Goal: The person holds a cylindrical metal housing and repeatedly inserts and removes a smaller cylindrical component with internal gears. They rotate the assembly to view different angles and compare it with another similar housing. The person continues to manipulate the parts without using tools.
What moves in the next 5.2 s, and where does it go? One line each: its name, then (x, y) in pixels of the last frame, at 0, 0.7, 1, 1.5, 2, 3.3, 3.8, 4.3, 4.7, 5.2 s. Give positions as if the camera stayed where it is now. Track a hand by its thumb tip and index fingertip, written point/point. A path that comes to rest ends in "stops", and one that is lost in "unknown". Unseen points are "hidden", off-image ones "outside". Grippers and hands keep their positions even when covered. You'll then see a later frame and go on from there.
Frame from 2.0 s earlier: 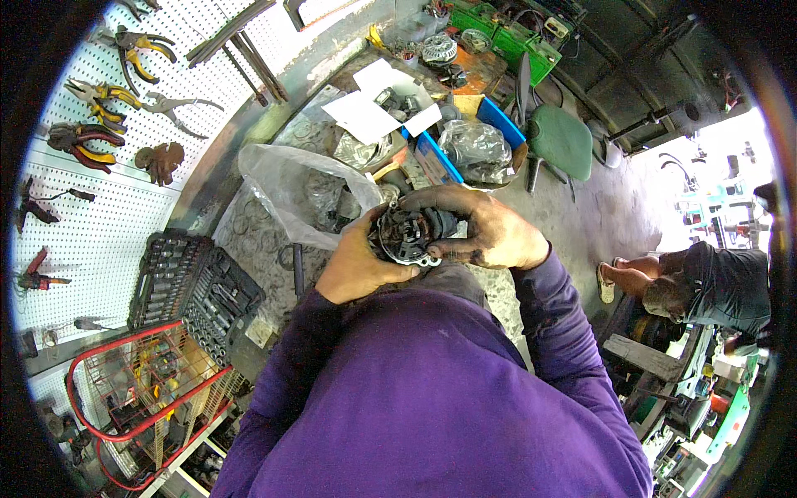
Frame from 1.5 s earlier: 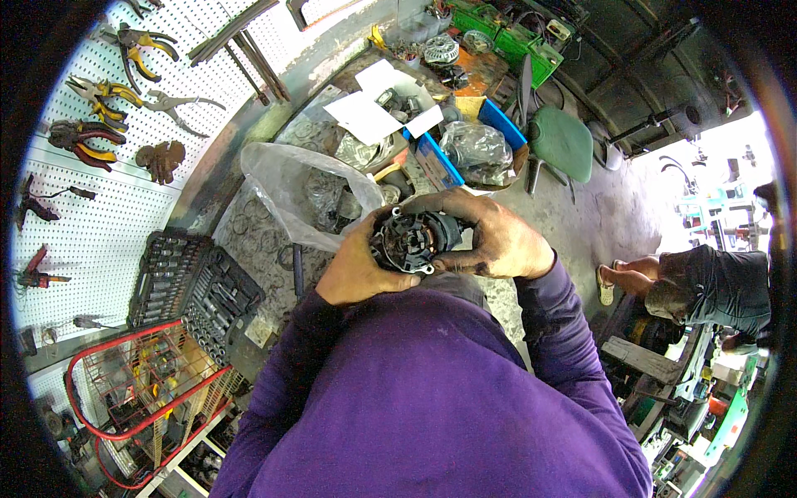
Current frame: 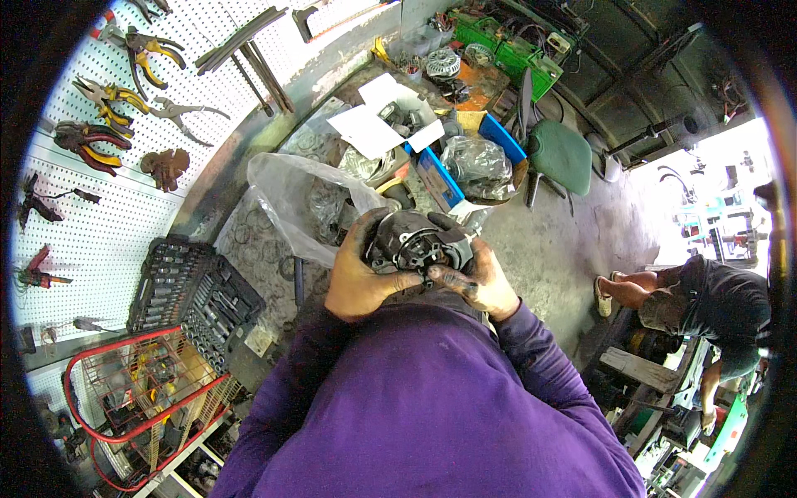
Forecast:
grey cylindrical metal housing: (406, 237) (411, 226) (409, 227) (416, 226) (400, 223) (396, 248) (394, 249) (391, 249) (396, 247) (399, 249)
black-capped cylindrical geared insert: (430, 251) (444, 264) (448, 266) (465, 265) (423, 234) (407, 236) (406, 233) (403, 210) (410, 216) (412, 224)
left hand: (423, 276)/(393, 210) (420, 288)/(369, 191) (417, 289)/(369, 199) (428, 290)/(358, 200) (414, 250)/(377, 195) (418, 274)/(387, 214) (417, 278)/(388, 219) (416, 274)/(387, 221) (416, 274)/(387, 224) (419, 285)/(387, 218)
right hand: (432, 273)/(437, 220) (435, 284)/(445, 204) (435, 287)/(437, 205) (460, 274)/(450, 199) (440, 258)/(438, 205) (423, 265)/(431, 220) (429, 258)/(421, 205) (431, 243)/(439, 198) (418, 239)/(428, 190) (434, 247)/(434, 194)

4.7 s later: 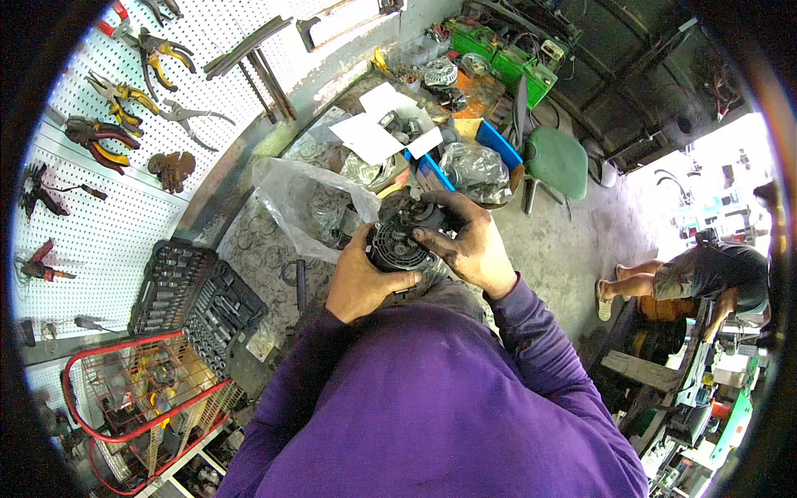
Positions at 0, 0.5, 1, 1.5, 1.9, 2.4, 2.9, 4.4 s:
grey cylindrical metal housing: (397, 251) (401, 253) (405, 257) (409, 260) (408, 262) (407, 263) (408, 264) (415, 260)
black-capped cylindrical geared insert: (411, 220) (413, 227) (418, 231) (425, 236) (425, 239) (424, 237) (424, 239) (413, 221)
left hand: (417, 278)/(389, 229) (421, 287)/(389, 223) (416, 279)/(384, 222) (416, 280)/(383, 220) (415, 281)/(384, 223) (414, 284)/(383, 227) (415, 285)/(384, 228) (399, 260)/(414, 235)
right hand: (419, 243)/(428, 196) (434, 249)/(434, 199) (444, 253)/(452, 210) (449, 265)/(460, 216) (442, 276)/(449, 221) (451, 265)/(465, 238) (459, 255)/(467, 245) (435, 208)/(428, 191)

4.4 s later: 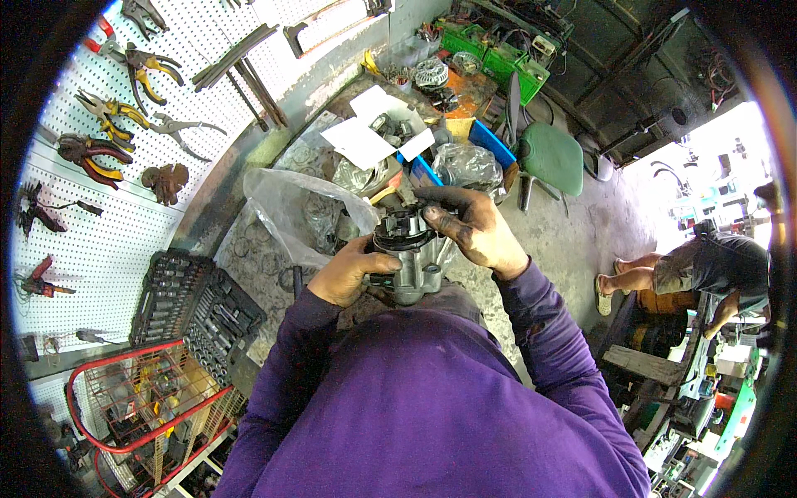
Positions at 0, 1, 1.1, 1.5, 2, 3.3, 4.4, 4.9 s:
grey cylindrical metal housing: (408, 265) (401, 269) (401, 269) (402, 267) (405, 263) (452, 225) (483, 278) (477, 271)
black-capped cylindrical geared insert: (403, 227) (396, 230) (393, 229) (395, 229) (401, 227) (453, 188) (491, 248) (493, 241)
left hand: (392, 266)/(407, 240) (392, 268)/(402, 237) (391, 269)/(402, 238) (391, 268)/(404, 236) (407, 269)/(396, 224) (479, 259)/(427, 175) (506, 316)/(492, 231) (497, 311)/(481, 226)
right hand: (425, 214)/(419, 196) (416, 217)/(414, 198) (417, 217)/(413, 200) (416, 217)/(412, 192) (429, 237)/(418, 208) (473, 194)/(446, 184) (497, 265)/(498, 242) (501, 258)/(488, 240)

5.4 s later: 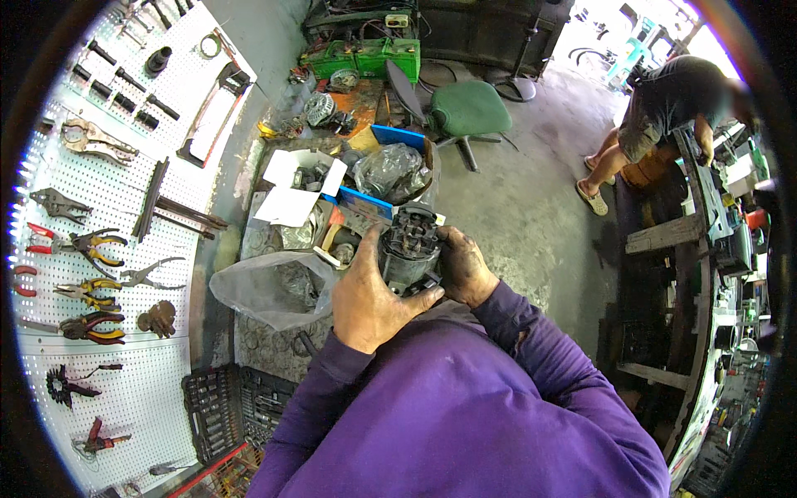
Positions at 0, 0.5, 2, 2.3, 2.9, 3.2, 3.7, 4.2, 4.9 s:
grey cylindrical metal housing: (407, 268) (427, 285) (408, 281) (412, 288) (415, 285) (415, 287) stops
black-capped cylindrical geared insert: (413, 233) (439, 250) (419, 246) (424, 256) (424, 252) (424, 255) (427, 257) (433, 259) (435, 264)
left hand: (437, 293)/(373, 224) (441, 319)/(406, 236) (420, 307)/(386, 245) (418, 310)/(396, 249) (431, 312)/(396, 248) (433, 315)/(395, 252) (429, 316)/(396, 250) (427, 326)/(400, 255) (426, 323)/(403, 250)
right hand: (435, 228)/(410, 226) (459, 241)/(435, 238) (443, 217)/(418, 218) (439, 214)/(423, 218) (439, 228)/(420, 227) (439, 237)/(421, 233) (442, 223)/(422, 225) (437, 225)/(421, 231) (432, 227)/(423, 229)

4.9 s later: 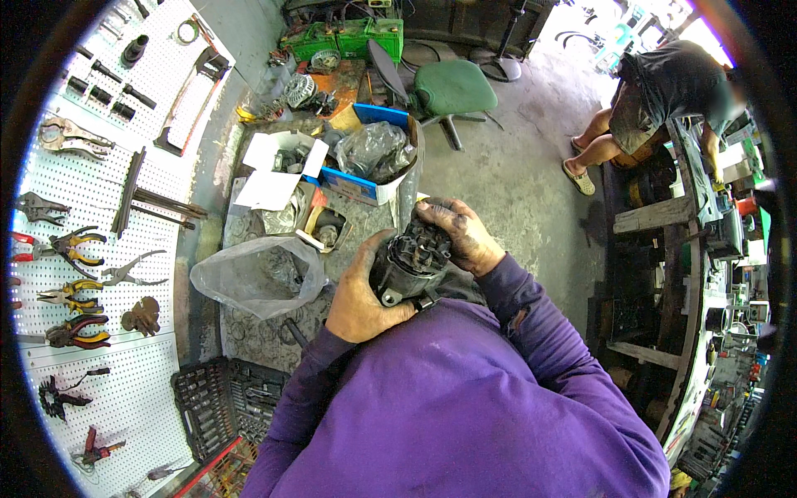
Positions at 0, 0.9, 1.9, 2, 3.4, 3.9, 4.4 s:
black-capped cylindrical geared insert: (423, 243) (419, 237) (399, 231) (394, 232) (416, 238) (418, 249) (441, 213)
left hand: (417, 305)/(390, 228) (416, 304)/(387, 225) (408, 294)/(356, 210) (408, 298)/(354, 212) (408, 302)/(360, 210) (404, 311)/(375, 214) (397, 315)/(365, 224)
right hand: (419, 203)/(410, 206) (423, 194)/(411, 199) (430, 191)/(405, 198) (432, 198)/(404, 204) (429, 279)/(409, 210) (421, 287)/(405, 227) (445, 251)/(431, 191)

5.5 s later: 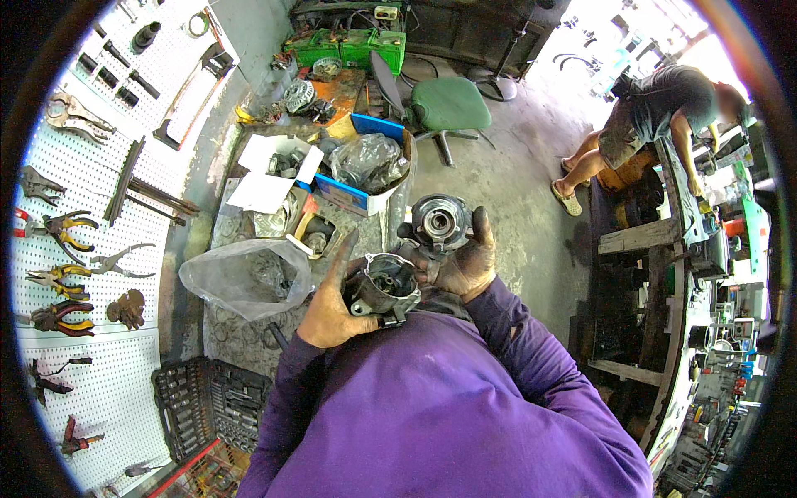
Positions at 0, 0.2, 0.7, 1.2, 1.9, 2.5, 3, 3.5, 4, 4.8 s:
black-capped cylindrical geared insert: (440, 224) (436, 222) (455, 226) (458, 225) (438, 230) (434, 243) (433, 238) (431, 237) (428, 243) (430, 243)
right hand: (486, 207)/(422, 207) (485, 204)/(420, 202) (504, 215)/(436, 203) (501, 210)/(439, 211) (472, 211)/(432, 215) (476, 222)/(424, 220) (469, 218)/(422, 217) (471, 214)/(422, 218) (461, 240)/(420, 219) (453, 251)/(421, 220)

